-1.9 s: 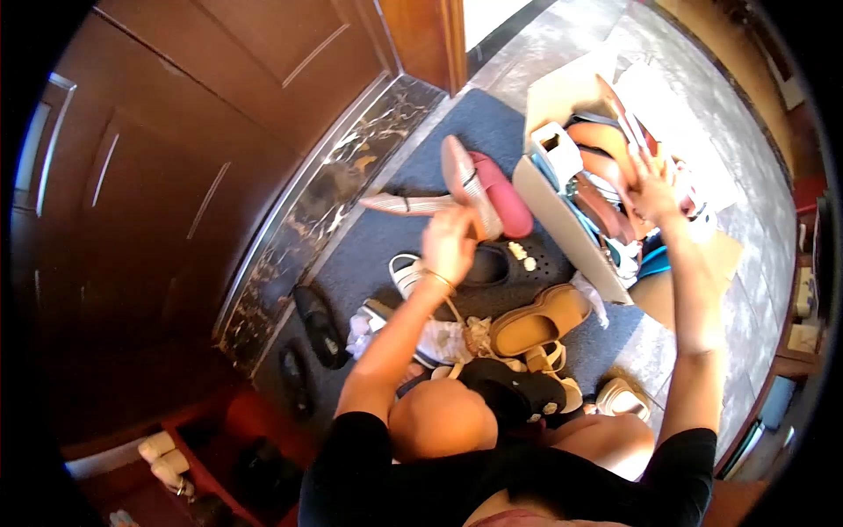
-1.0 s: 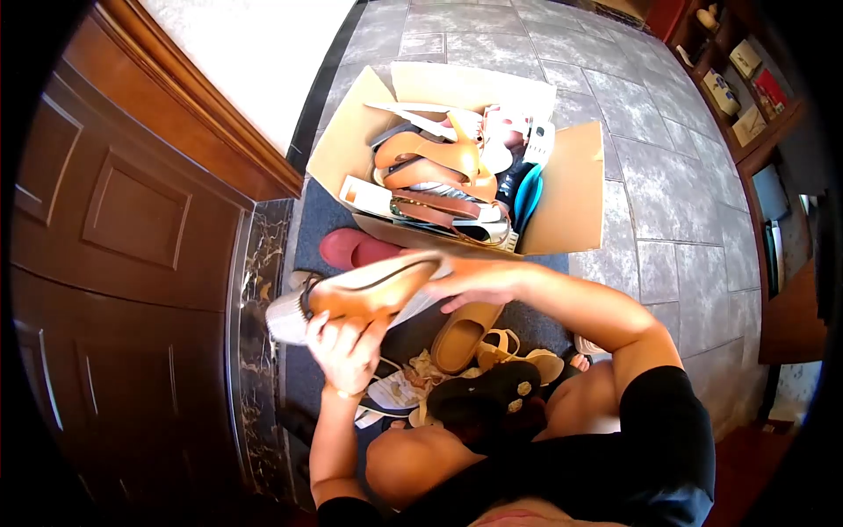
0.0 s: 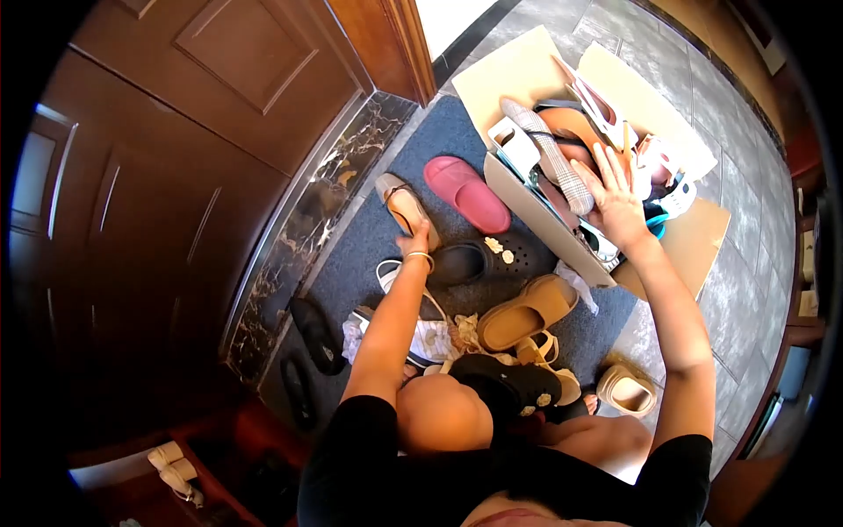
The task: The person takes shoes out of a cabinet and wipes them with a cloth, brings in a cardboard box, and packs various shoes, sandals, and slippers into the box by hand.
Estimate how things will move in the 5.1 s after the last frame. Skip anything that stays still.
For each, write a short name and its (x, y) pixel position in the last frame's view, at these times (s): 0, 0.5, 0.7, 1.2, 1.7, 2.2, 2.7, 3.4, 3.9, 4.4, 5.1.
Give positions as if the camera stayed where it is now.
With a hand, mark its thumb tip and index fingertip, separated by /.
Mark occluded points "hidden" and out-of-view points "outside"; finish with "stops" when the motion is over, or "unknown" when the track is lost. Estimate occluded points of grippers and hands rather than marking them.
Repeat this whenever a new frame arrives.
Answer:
gray plaid flat shoe: (407, 209) (423, 190) (517, 150) (609, 110) (587, 105) (604, 127) (604, 127) (604, 127) (604, 127) hidden hidden
crumpled lilac-white paper wad: (353, 337) (353, 337) (353, 337) (353, 337) (353, 337) (359, 332) (347, 296) (452, 215) (551, 206) (640, 253) (629, 242)
large crumpled white paper sheet: (431, 341) (431, 341) (431, 341) (431, 341) (431, 341) (428, 338) (461, 269) (544, 228) (545, 239) (642, 262) (606, 263)
small crumpled beige paper: (465, 332) (465, 332) (465, 332) (465, 332) (465, 332) (465, 332) (465, 332) (465, 332) (465, 332) (465, 332) (488, 368)
left hand: (428, 224)/(404, 236) (440, 232)/(438, 221) (514, 236)/(508, 195) (517, 355)/(539, 327) (459, 355)/(471, 355) (363, 345)/(347, 320) (352, 305)/(347, 297) (460, 226)/(479, 215) (566, 269)/(572, 252) (490, 266)/(493, 257) (493, 375)/(469, 370)
right hand: (595, 214)/(579, 162) (504, 268)/(531, 200) (522, 260)/(566, 175) (634, 157)/(625, 114) (596, 128)/(588, 98) (447, 336)/(433, 310) (481, 263)/(471, 258) (590, 217)/(582, 201) (573, 259)/(567, 230) (613, 258)/(613, 252) (615, 255)/(613, 253)

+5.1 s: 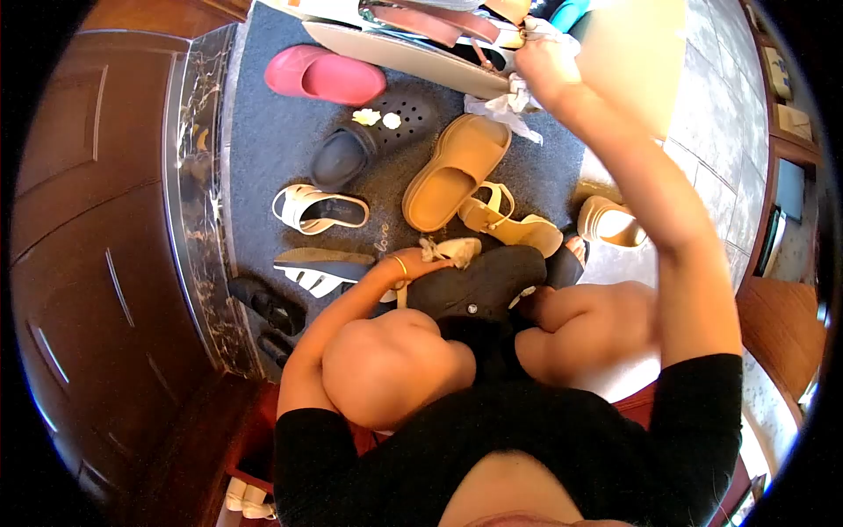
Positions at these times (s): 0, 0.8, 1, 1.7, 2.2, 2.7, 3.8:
crumpled lilac-white paper wad: (551, 46) (543, 59) (543, 59) (532, 57) (545, 44) (542, 62) (542, 62)
large crumpled white paper sheet: (529, 79) (533, 48) (533, 48) (526, 56) (531, 41) (532, 70) (532, 70)
small crumpled beige paper: (441, 250) (396, 183) (410, 130) hidden hidden hidden hidden
thin white paper strip: (507, 121) (487, 108) (507, 122) (549, 91) hidden hidden hidden
black clog with flower charms: (481, 281) (481, 281) (481, 281) (481, 281) (499, 272) (514, 209) (568, 171)
cream heeled strap sandal: (402, 292) (402, 292) (402, 292) (402, 292) (402, 292) (402, 292) (278, 197)
cream heeled strap sandal: (507, 223) (507, 223) (507, 223) (507, 223) (507, 223) (507, 223) (477, 248)
left hand: (446, 260)/(423, 259) (421, 204)/(404, 168) (416, 139)/(409, 125) (461, 133)/(447, 77) (463, 313)/(505, 264) (507, 198)/(499, 187) (281, 225)/(284, 210)
right hand: (535, 66)/(532, 65) (506, 114)/(515, 108) (522, 131)/(523, 139) (545, 79)/(542, 50) (510, 108)/(518, 71) (595, 197)/(589, 180) (520, 264)/(510, 246)

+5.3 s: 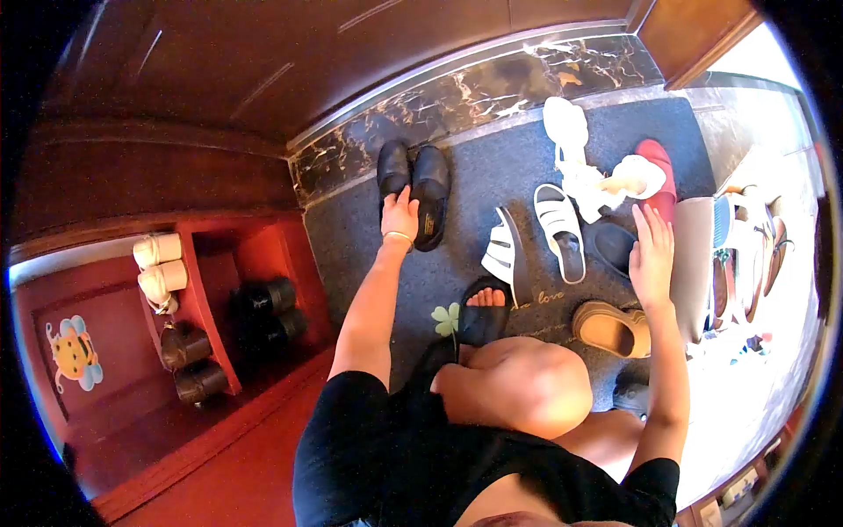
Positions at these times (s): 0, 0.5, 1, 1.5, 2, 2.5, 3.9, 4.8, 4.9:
cream heeled strap sandal: (619, 184) (619, 184) (624, 184) (680, 175) (499, 137) (542, 132) (534, 139) stops
black leather loafer: (429, 195) (429, 206) (430, 217) stops
black leather loafer: (393, 178) (395, 196) (398, 224) stops
white strappy slide sandal: (506, 254) (506, 254) (506, 254) (506, 254) (506, 254) (506, 254) (527, 262) (523, 248) (523, 248)
white strappy slide sandal: (560, 232) (560, 232) (560, 232) (560, 232) (560, 232) (556, 222) (574, 267) (566, 268) (566, 268)
left hand: (412, 204)/(402, 188) (421, 240)/(404, 217) (561, 156)/(550, 147) (590, 187)/(575, 154) (516, 162)/(514, 151) (561, 157)/(538, 120) (540, 262)/(551, 222) (604, 353)/(640, 355) (597, 355)/(631, 357)
right hand: (646, 246)/(641, 207) (643, 261)/(643, 232) (619, 193)/(614, 191) (666, 177)/(665, 165) (552, 190)/(567, 165) (564, 246)/(584, 220) (594, 338)/(603, 324) (650, 400)/(653, 388) (679, 406)/(674, 393)

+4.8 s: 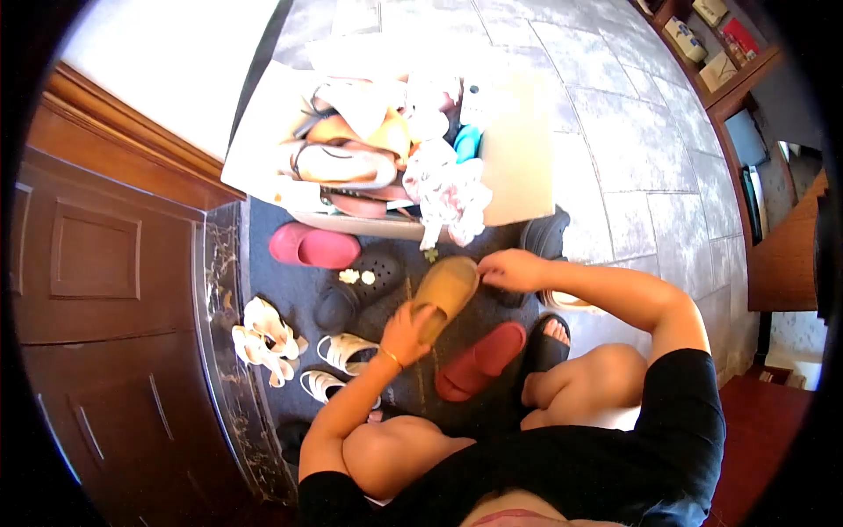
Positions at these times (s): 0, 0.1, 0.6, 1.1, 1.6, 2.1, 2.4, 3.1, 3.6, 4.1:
crumpled lilac-white paper wad: (450, 198) (450, 198) (457, 190) (445, 179) (444, 179) (472, 138) stops
large crumpled white paper sheet: (441, 195) (441, 195) (447, 180) (435, 172) (434, 176) (467, 138) stops
left hand: (427, 342)/(433, 304) (425, 352)/(434, 314) (444, 220)/(452, 204) (445, 222)/(443, 213) (435, 289)/(434, 250) (447, 385)/(425, 335) (441, 386)/(421, 346) outside unknown
right hand: (488, 290)/(483, 278) (498, 252)/(497, 243) (465, 221)/(462, 222) (461, 226)/(459, 205) (450, 226)/(450, 219) (476, 183)/(467, 174) (486, 172)/(480, 170) outside (773, 151)/(767, 153) unknown

